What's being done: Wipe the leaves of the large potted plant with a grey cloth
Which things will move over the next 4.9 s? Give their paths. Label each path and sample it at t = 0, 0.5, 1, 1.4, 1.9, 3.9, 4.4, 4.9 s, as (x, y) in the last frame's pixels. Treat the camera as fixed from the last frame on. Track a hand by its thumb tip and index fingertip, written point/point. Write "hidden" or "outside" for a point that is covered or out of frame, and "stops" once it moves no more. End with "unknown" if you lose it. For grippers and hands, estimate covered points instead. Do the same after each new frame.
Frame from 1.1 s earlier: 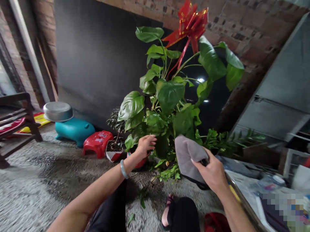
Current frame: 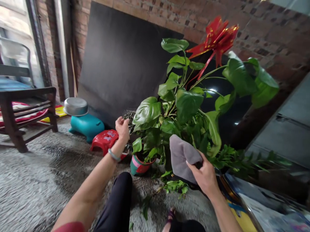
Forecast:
grey cloth with yellow underside: (184, 159) (204, 106) (180, 108) (174, 121) (174, 122) (159, 190) (158, 171) (163, 160)
left hand: (134, 124)/(129, 121) (151, 128)/(150, 127) (153, 136)/(151, 136) (153, 137)/(151, 136) (154, 138)/(150, 137) (154, 155)/(152, 155) (151, 154)/(150, 158) (151, 155)/(151, 158)
right hand: (187, 160)/(190, 149) (198, 117)/(214, 101) (181, 118)/(186, 103) (178, 124)/(179, 111) (179, 125)/(179, 113) (165, 187)/(165, 184) (162, 169)/(163, 166) (165, 163)/(167, 156)

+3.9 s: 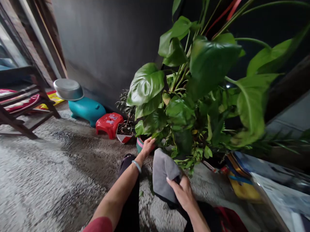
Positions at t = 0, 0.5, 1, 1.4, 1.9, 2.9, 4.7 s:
grey cloth with yellow underside: (165, 177) (163, 156) (169, 144) (167, 181) (232, 186) (226, 186) (202, 180)
left hand: (158, 138)/(156, 138) (155, 138)/(153, 141) (154, 138)/(155, 141) (157, 142)/(157, 147) (183, 162)/(183, 158) (181, 165)/(181, 162) (183, 161)/(181, 154)
right hand: (171, 174)/(171, 169) (167, 155)/(169, 151) (171, 148)/(173, 140) (173, 186)/(172, 175) (236, 188)/(241, 186) (232, 191)/(230, 179) (209, 182)/(209, 183)

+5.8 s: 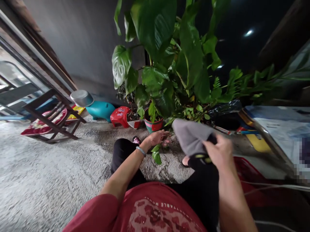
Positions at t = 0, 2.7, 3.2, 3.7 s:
grey cloth with yellow underside: (193, 139) (179, 133) (195, 118) (209, 103)
left hand: (165, 131)/(170, 132) (166, 122)/(167, 125) (200, 94)/(193, 93) (188, 92)/(187, 93)
right hand: (201, 138)/(201, 130) (184, 131)/(185, 127) unknown

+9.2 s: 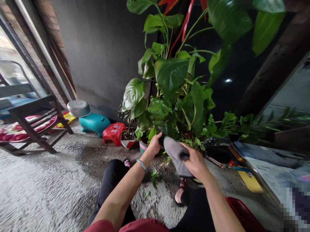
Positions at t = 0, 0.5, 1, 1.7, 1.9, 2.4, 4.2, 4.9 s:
grey cloth with yellow underside: (177, 157) (168, 157) (165, 157) (171, 168) (178, 131) (178, 144) (146, 149) (165, 136)
left hand: (163, 132)/(163, 133) (159, 134)/(160, 136) (158, 135)/(159, 136) (156, 137)/(156, 139) (157, 138)/(157, 139) (136, 127)/(137, 128) (143, 149)/(138, 139) (168, 135)/(167, 120)
right hand: (185, 153)/(178, 140) (178, 158)/(171, 144) (172, 154)/(168, 146) (180, 168)/(173, 154) (180, 142)/(181, 130) (179, 145)/(182, 138) (166, 149)/(164, 148) (167, 147)/(168, 149)

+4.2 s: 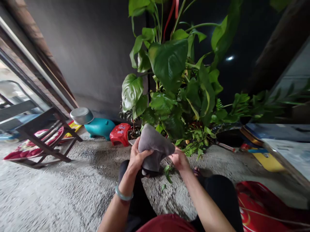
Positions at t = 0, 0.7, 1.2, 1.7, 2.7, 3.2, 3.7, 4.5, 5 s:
grey cloth with yellow underside: (155, 148) (174, 132) (163, 136) (140, 138) (158, 110) (158, 115) (158, 113) (158, 111) (160, 156)
left hand: (152, 149)/(145, 138) (176, 130)/(173, 115) (163, 132)/(162, 121) (142, 129)/(141, 126) (157, 99)/(153, 96) (156, 100)/(156, 101) unknown
right hand: (176, 144)/(174, 143) (177, 142)/(178, 144) (177, 142)/(180, 146) (176, 143)/(182, 145) (166, 110)/(169, 114) (169, 118)/(169, 118) (175, 124)/(177, 123) (197, 120)/(203, 121) (175, 137)/(177, 137)

